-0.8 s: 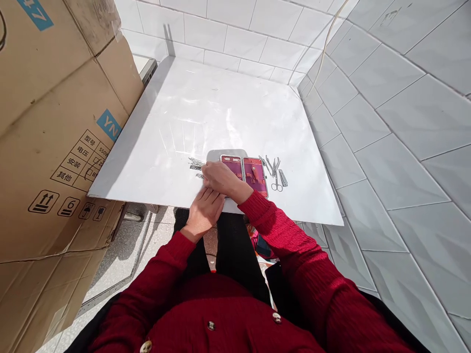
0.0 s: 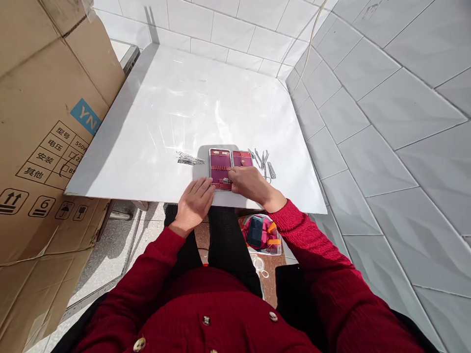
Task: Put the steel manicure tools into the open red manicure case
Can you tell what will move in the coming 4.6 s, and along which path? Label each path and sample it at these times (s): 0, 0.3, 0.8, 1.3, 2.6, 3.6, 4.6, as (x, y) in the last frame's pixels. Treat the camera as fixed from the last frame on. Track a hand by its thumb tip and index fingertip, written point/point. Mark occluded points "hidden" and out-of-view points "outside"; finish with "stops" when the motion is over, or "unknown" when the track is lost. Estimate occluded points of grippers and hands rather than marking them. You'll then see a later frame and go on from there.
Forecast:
steel nail clipper: (226, 180) (227, 185) (222, 184) (239, 177) (228, 185) (219, 185) (221, 186)
right hand: (237, 182)/(233, 181) (236, 187)/(232, 185) (231, 187)/(227, 186) (246, 180)/(243, 180) (235, 185)/(232, 185) (223, 183)/(225, 187) (228, 185)/(225, 186)

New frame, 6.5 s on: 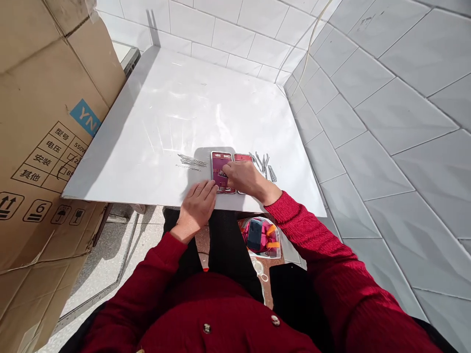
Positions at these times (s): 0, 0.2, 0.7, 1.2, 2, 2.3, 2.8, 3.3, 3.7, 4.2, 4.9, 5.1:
small steel nail clipper: (222, 174) (229, 181) (227, 183) (221, 185) (220, 185) hidden hidden hidden hidden (223, 185) stops
slim steel manicure pick: hidden hidden hidden hidden hidden hidden hidden hidden (186, 163) (213, 157) stops
right hand: (231, 176)/(227, 175) (238, 182)/(233, 181) (235, 183)/(231, 183) (225, 182)/(226, 186) (218, 187)/(216, 184) (214, 180)/(206, 179) (191, 170)/(194, 176) (192, 168)/(193, 173) (195, 172)/(194, 175) (215, 163)/(210, 154) (215, 158)/(211, 149) (215, 157)/(210, 152)

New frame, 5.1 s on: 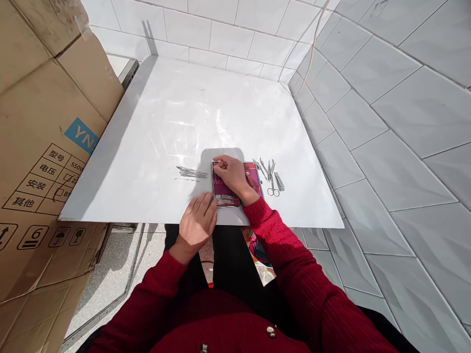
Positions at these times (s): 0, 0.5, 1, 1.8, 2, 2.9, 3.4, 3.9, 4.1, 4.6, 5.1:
slim steel manicure pick: (215, 171) (215, 174) (214, 181) hidden hidden hidden (215, 181) stops
flat steel cuticle tool: hidden hidden hidden hidden hidden (196, 165) (217, 167) (216, 169) (216, 171) (216, 175) (217, 179)
right hand: (216, 167)/(211, 162) (218, 165)/(212, 165) (218, 171)/(214, 174) (197, 176)/(200, 182) (195, 176)/(198, 181) (205, 169)/(203, 173) (218, 166)/(211, 155) (217, 167)/(211, 156) (217, 167)/(211, 160) (219, 165)/(212, 167) (219, 169)/(213, 170)

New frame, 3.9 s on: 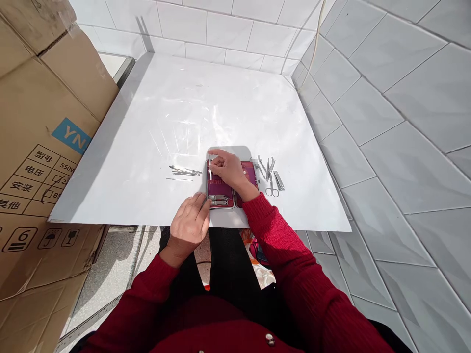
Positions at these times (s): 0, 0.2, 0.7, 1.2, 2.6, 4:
flat steel cuticle tool: (210, 169) (210, 170) (211, 175) (212, 179) hidden (210, 180)
slim steel manicure tool: hidden hidden hidden hidden (199, 168) (213, 174)
right hand: (211, 166)/(205, 155) (212, 166)/(205, 159) (213, 165)/(207, 166) (213, 169)/(207, 169) (201, 165)/(199, 173) (208, 170)/(207, 175)

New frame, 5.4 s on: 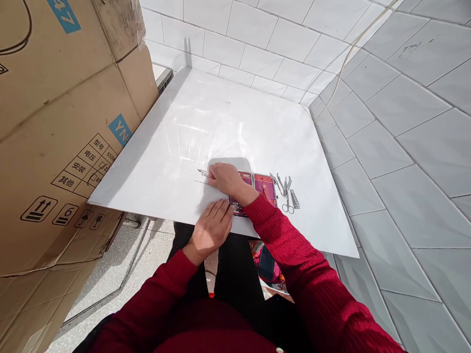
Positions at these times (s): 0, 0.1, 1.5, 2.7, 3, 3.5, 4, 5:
slim steel manicure stick: (208, 175) (209, 175) (240, 177) (239, 178) (240, 180) (239, 182) (239, 186) hidden
right hand: (213, 178)/(212, 179) (215, 176)/(213, 178) (243, 173)/(234, 174) (242, 174)/(237, 175) (246, 176)/(242, 176) (245, 176)/(241, 177) (243, 176)/(238, 177) (219, 180)/(217, 183)

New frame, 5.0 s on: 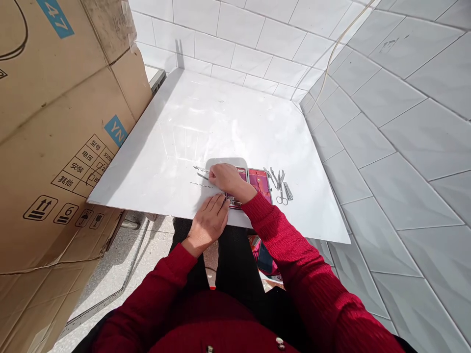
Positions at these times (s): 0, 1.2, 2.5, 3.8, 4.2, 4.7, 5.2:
flat steel nail file: (204, 176) (239, 165) (236, 177) hidden hidden (236, 182) (236, 182)
thin steel ear pick: hidden (211, 170) (211, 170) (208, 171) (218, 165) (240, 168) (238, 174)
right hand: (214, 176)/(212, 179) (240, 170)/(239, 170) (239, 169)/(231, 168) (214, 173)/(212, 176) (223, 171)/(221, 172) (240, 172)/(238, 159) (237, 171)/(232, 166)

